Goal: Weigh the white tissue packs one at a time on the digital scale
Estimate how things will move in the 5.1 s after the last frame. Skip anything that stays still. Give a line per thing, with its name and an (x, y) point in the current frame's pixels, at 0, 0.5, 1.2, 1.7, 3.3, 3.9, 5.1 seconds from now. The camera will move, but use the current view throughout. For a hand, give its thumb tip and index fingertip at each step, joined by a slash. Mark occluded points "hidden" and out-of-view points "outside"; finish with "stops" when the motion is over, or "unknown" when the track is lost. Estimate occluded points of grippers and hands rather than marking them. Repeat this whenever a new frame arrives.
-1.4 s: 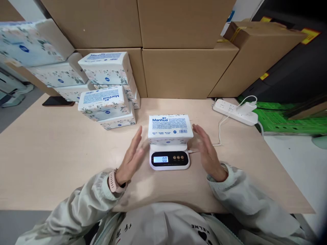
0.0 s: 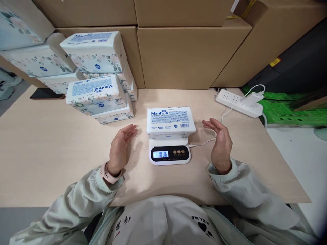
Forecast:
white floral tissue pack: (171, 122) (171, 122) (177, 118) (205, 92) (207, 95) stops
white floral tissue pack: (96, 93) (96, 93) (96, 93) (96, 93) (169, 121) (216, 77) (216, 77)
left hand: (122, 131)/(132, 126) (125, 135)/(135, 124) (154, 115)/(170, 108) unknown
right hand: (222, 131)/(211, 119) (217, 134)/(208, 120) (200, 129)/(196, 109) (215, 88)/(220, 83) (204, 124)/(191, 114) (222, 131)/(210, 119) (219, 134)/(200, 125)

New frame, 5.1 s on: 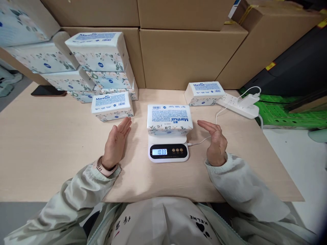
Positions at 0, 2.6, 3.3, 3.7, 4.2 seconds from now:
white floral tissue pack: (112, 106) (112, 104) (168, 118) stops
left hand: (114, 123)/(130, 117) (78, 96)/(103, 99) (133, 119)/(145, 112) (115, 120)/(125, 118) (114, 121)/(123, 120)
right hand: (216, 132)/(199, 123) (113, 81)/(116, 98) (210, 120)/(198, 114) (231, 125)/(238, 110) (271, 137)/(306, 117)

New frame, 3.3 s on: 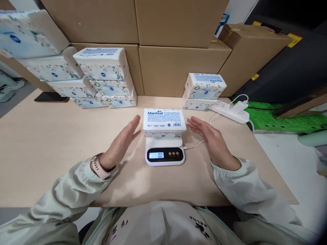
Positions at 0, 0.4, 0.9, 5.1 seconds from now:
white floral tissue pack: (102, 64) (102, 64) (102, 64) (164, 124)
left hand: (131, 123)/(143, 117) (114, 125)/(124, 123) (114, 125)/(122, 125) unknown
right hand: (201, 124)/(191, 119) (221, 129)/(226, 115) (255, 138)/(280, 120) (187, 140)/(183, 119)

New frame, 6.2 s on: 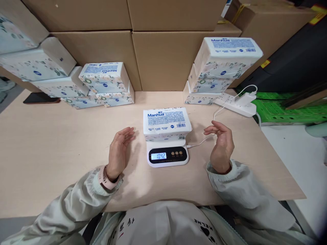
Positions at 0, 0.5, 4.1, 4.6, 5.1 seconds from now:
white floral tissue pack: (105, 78) (105, 78) (105, 78) (105, 79) (141, 92)
left hand: (122, 134)/(129, 129) (123, 133)/(130, 129) (111, 60)/(113, 61) (84, 71)/(80, 68) unknown
right hand: (221, 134)/(212, 123) (214, 135)/(201, 132) (239, 45)/(217, 54) (135, 70)/(135, 80) (169, 96)/(156, 84)

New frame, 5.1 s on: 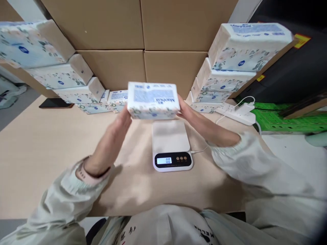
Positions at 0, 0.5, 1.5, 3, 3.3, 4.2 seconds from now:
white floral tissue pack: (153, 101) (214, 117) stops
right hand: (180, 105)/(166, 94) (211, 138)/(204, 123) (228, 140)/(211, 140) (222, 142)/(202, 140) (223, 142)/(202, 142) (213, 142)/(199, 137)

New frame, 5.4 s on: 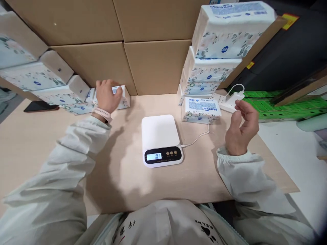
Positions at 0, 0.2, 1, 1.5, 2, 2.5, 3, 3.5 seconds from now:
white floral tissue pack: (115, 98) (110, 99) (119, 103) (158, 125) stops
left hand: (123, 88)/(122, 87) (118, 89)/(117, 91) (92, 98)/(112, 102) (131, 125)/(145, 124) (109, 135)/(118, 133) stops
right hand: (236, 114)/(239, 101) (223, 118)/(224, 105) unknown

